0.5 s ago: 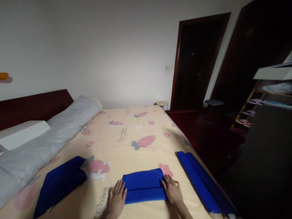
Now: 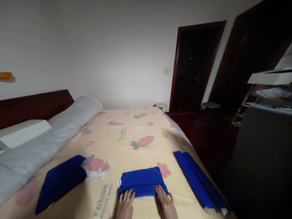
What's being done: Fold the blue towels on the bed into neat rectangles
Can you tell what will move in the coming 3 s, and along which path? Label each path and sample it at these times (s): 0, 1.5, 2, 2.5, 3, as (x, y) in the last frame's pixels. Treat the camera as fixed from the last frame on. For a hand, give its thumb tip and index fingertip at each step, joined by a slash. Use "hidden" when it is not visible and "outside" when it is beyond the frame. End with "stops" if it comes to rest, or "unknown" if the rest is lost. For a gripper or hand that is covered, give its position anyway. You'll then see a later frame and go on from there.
left hand: (129, 204)/(135, 192) (134, 201)/(140, 185) (131, 205)/(139, 189) (131, 194)/(133, 182) (131, 180)/(131, 173)
right hand: (158, 199)/(153, 188) (151, 203)/(144, 187) (154, 201)/(150, 185) (155, 192)/(152, 179) (150, 178)/(151, 169)

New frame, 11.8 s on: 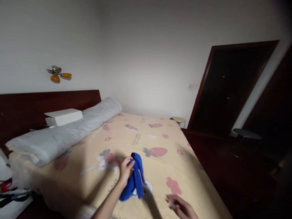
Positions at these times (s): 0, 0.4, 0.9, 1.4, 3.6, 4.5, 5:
blue towel: (134, 178) (161, 201) (158, 205) (161, 199) (150, 164) (149, 197) (151, 197)
left hand: (135, 160)/(134, 159) (162, 184)/(161, 180) (161, 180)/(156, 176) (136, 181)/(138, 176) (109, 164)/(109, 164) (95, 198)/(98, 197) (129, 194)/(134, 183)
right hand: (168, 196)/(166, 192) (160, 182)/(161, 177) (162, 187)/(165, 185) (197, 194)/(189, 185) (213, 193)/(207, 188) outside (173, 209)/(169, 197)

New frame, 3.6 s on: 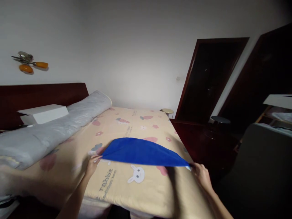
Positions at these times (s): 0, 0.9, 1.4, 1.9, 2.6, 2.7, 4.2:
blue towel: (141, 152) (142, 180) (144, 180) (143, 180) (143, 179) (142, 178) (143, 172)
left hand: (101, 157)/(102, 157) (90, 190)/(93, 189) (124, 181)/(127, 170) unknown
right hand: (193, 167)/(189, 165) (198, 213)/(197, 213) (162, 186)/(158, 177) (181, 194)/(184, 187) (168, 179)/(168, 172) (177, 181)/(181, 174) (157, 178)/(159, 170)

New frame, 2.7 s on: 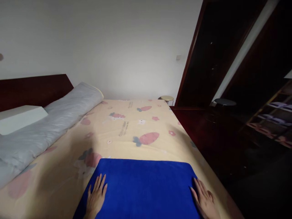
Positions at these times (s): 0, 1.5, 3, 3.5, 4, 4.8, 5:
blue towel: (144, 189) (145, 181) (144, 186) (145, 190) stops
left hand: (108, 185)/(107, 175) (130, 185)/(132, 173) (113, 196)/(115, 183) (113, 201)/(114, 188) (113, 191)/(116, 179) (128, 201)/(130, 187) (94, 202)/(94, 189)
right hand: (187, 188)/(190, 177) (162, 187)/(164, 175) (161, 200)/(161, 188) (171, 210)/(171, 195) (162, 203)/(159, 190) (154, 203)/(154, 189) (195, 215)/(194, 200)

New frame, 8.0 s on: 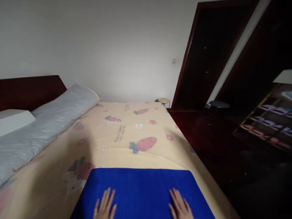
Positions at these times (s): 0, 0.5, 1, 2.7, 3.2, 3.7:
blue towel: (142, 195) (142, 198) (142, 201) (140, 201) (142, 201) (143, 198)

